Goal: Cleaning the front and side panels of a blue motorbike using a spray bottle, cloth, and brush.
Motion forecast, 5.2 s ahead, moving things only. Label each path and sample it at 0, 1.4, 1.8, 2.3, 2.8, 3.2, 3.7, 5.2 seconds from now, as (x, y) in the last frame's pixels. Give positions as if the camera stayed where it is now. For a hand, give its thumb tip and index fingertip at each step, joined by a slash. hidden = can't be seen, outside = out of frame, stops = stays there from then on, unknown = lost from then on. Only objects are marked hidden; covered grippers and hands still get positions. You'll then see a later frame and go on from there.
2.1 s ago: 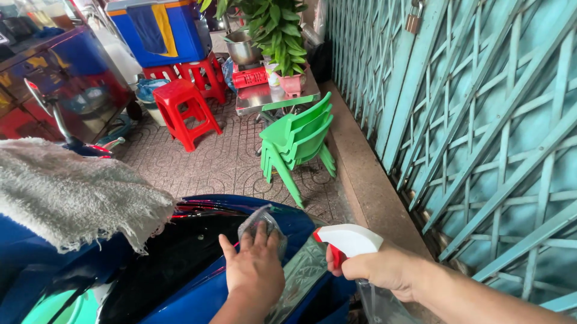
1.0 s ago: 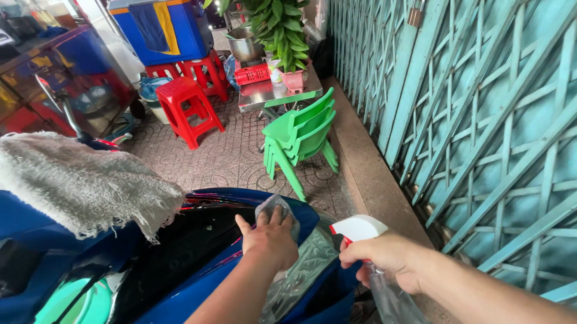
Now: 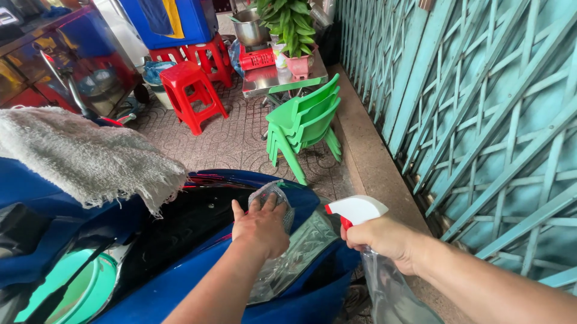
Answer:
clear spray bottle with white and red trigger head: (377, 259) (337, 228) (360, 256) (390, 268) (405, 278) (413, 292) (418, 285) (410, 258)
small gray mesh cleaning cloth: (271, 202) (281, 198) (291, 199) (295, 208) (293, 205) (302, 211) (321, 229) (301, 228)
left hand: (280, 238)/(284, 203) (283, 233)/(293, 199) (291, 215)/(296, 208) (292, 232)/(306, 216) (292, 227)/(305, 203) (300, 236)/(314, 213) (323, 256)/(331, 233) (320, 254)/(313, 236)
right hand: (349, 244)/(345, 240) (323, 247)/(306, 230) (338, 248)/(336, 247) (362, 253)/(359, 248) (374, 258)/(365, 252) (382, 273)/(366, 262) (394, 264)/(371, 233) (403, 273)/(381, 265)

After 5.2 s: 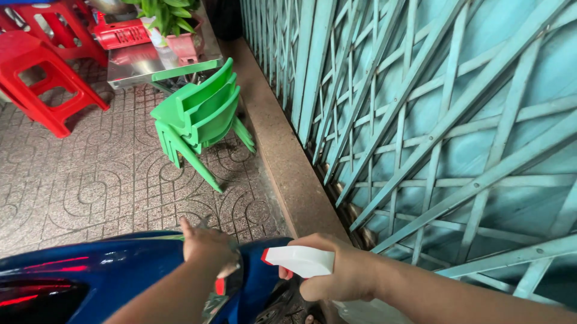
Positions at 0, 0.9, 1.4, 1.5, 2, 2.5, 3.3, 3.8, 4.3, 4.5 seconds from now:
clear spray bottle with white and red trigger head: (317, 268) (311, 269) (289, 253) (290, 238) (281, 266) (282, 258) (256, 221) (197, 210) stops
small gray mesh cleaning cloth: (209, 234) (200, 249) (182, 235) (180, 231) (171, 228) (153, 237) (159, 236) (82, 247) (92, 244) (97, 243)
left hand: (233, 261)/(227, 239) (218, 286)/(213, 251) (206, 265)/(196, 229) (205, 269)/(195, 229) (204, 258)/(187, 221) (187, 249)/(167, 228) (190, 249)/(172, 234) (124, 255)/(98, 237) (130, 255)/(106, 237) (135, 255)/(110, 235)
right hand: (309, 291)/(287, 281) (304, 293)/(294, 285) (281, 276)/(272, 263) (282, 263)/(278, 259) (245, 264)/(256, 265) (256, 284)/(246, 260) (231, 249)/(236, 245) (173, 242)/(185, 235) (180, 241)/(181, 237) (184, 238)/(182, 238)

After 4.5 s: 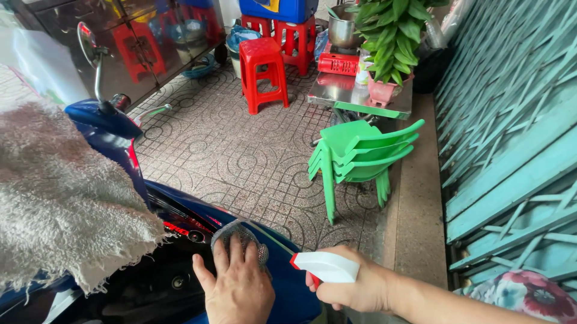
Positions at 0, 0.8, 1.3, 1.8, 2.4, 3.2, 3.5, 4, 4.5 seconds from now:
clear spray bottle with white and red trigger head: (337, 271) (344, 241) (347, 230) (352, 213) (337, 219) (326, 217) (328, 217) (318, 213) (312, 217)
small gray mesh cleaning cloth: (239, 242) (242, 255) (248, 281) (268, 255) (268, 244) (260, 259) (259, 257) (252, 263) (251, 262)
left hand: (259, 271)/(248, 240) (268, 279)/(251, 249) (278, 287)/(255, 274) (290, 256)/(271, 248) (291, 246)/(274, 237) (279, 259)/(264, 250) (278, 259)/(263, 249) (274, 262)/(257, 254) (275, 261)/(257, 254)
right hand: (319, 294)/(314, 289) (342, 258)/(329, 255) (351, 239)/(340, 244) (357, 226)/(347, 235) (342, 230)/(333, 237) (328, 227)/(319, 233) (331, 228)/(323, 232) (319, 225)/(308, 232) (314, 228)/(306, 235)

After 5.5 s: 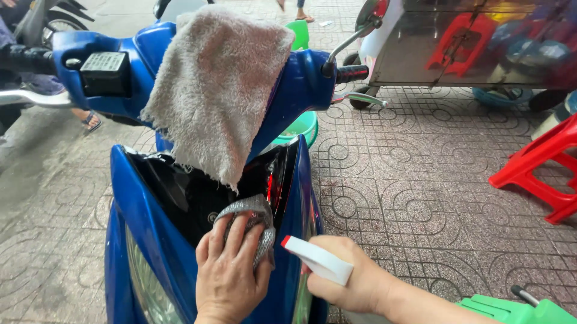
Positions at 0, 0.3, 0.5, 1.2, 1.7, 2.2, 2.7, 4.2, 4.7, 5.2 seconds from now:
clear spray bottle with white and red trigger head: (334, 271) (348, 292) (352, 295) (358, 314) (365, 320) (383, 317) (374, 303) (341, 290) (339, 286) (354, 282)
small gray mesh cleaning cloth: (249, 225) (250, 221) (248, 222) (252, 212) (198, 217) (187, 206) (193, 205) (247, 211) (251, 186) (254, 178)
left hand: (264, 257)/(257, 224) (262, 255)/(260, 223) (261, 258)/(259, 223) (267, 250)/(263, 216) (249, 243)/(220, 199) (244, 224)/(203, 187) (241, 223)/(208, 190) (262, 248)/(263, 209) (267, 220)/(264, 187) (269, 210)/(264, 181)
right hand: (315, 280)/(310, 272) (321, 295)/(314, 283) (325, 299)/(320, 287) (314, 282)/(308, 268) (315, 283)/(312, 271) (319, 285)/(322, 275) (339, 283)/(322, 264) (307, 264)/(302, 251) (311, 263)/(305, 249) (329, 280)/(322, 268)

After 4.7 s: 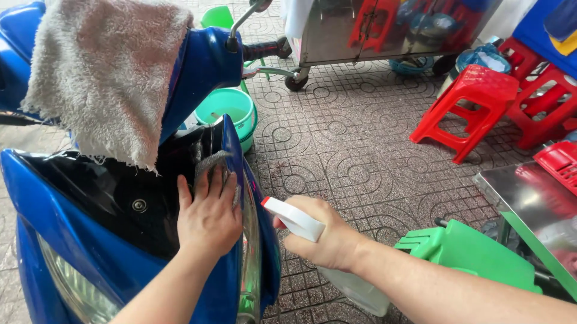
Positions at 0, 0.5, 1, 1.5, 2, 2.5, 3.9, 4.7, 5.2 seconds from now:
clear spray bottle with white and red trigger head: (321, 256) (334, 248) (328, 246) (323, 251) (318, 255) (322, 259) (314, 239) (309, 235) (308, 234)
small gray mesh cleaning cloth: (215, 175) (216, 166) (230, 167) (227, 164) (238, 184) (229, 192) (210, 184) (221, 178) (223, 158)
left hand: (238, 208)/(229, 174) (238, 197)/(228, 168) (245, 197)/(244, 168) (248, 196)/(240, 164) (256, 219)/(251, 180) (247, 230)/(244, 194) (232, 223)/(224, 184) (243, 219)/(235, 177) (239, 196)/(235, 158)
right hand: (290, 239)/(281, 227) (310, 252)/(302, 242) (304, 244)/(294, 233) (302, 251)/(292, 243) (292, 250)/(280, 236) (295, 250)/(284, 237) (297, 248)/(286, 235) (291, 246)/(285, 237) (292, 245)/(285, 236)

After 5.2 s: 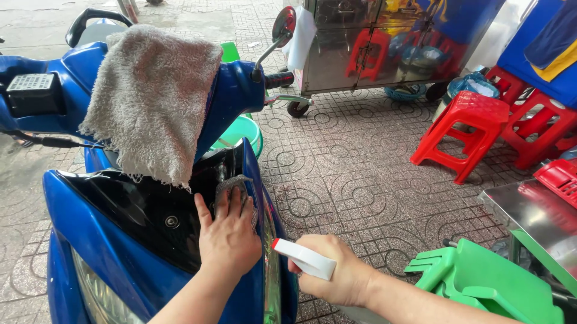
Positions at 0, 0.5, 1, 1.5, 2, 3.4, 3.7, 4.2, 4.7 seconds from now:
clear spray bottle with white and red trigger head: (319, 267) (320, 268) (321, 270) (324, 277) (331, 285) (336, 287) (338, 285) (330, 269) (339, 268)
small gray mesh cleaning cloth: (235, 196) (233, 218) (232, 206) (238, 202) (235, 218) (232, 211) (232, 205) (232, 210) (218, 210)
left hand: (251, 232)/(246, 196) (252, 256)/(246, 216) (255, 243)/(244, 206) (256, 237)/(251, 203) (251, 255)/(250, 219) (251, 254)/(247, 211) (249, 243)/(245, 205) (249, 250)/(247, 208) (239, 247)/(234, 208)
right hand: (305, 279)/(297, 271) (306, 278)/(295, 265) (305, 276)/(294, 263) (306, 280)/(295, 266) (306, 279)/(293, 265) (309, 280)/(302, 272) (313, 278)/(302, 267) (314, 279)/(304, 268) (321, 278)/(308, 267)

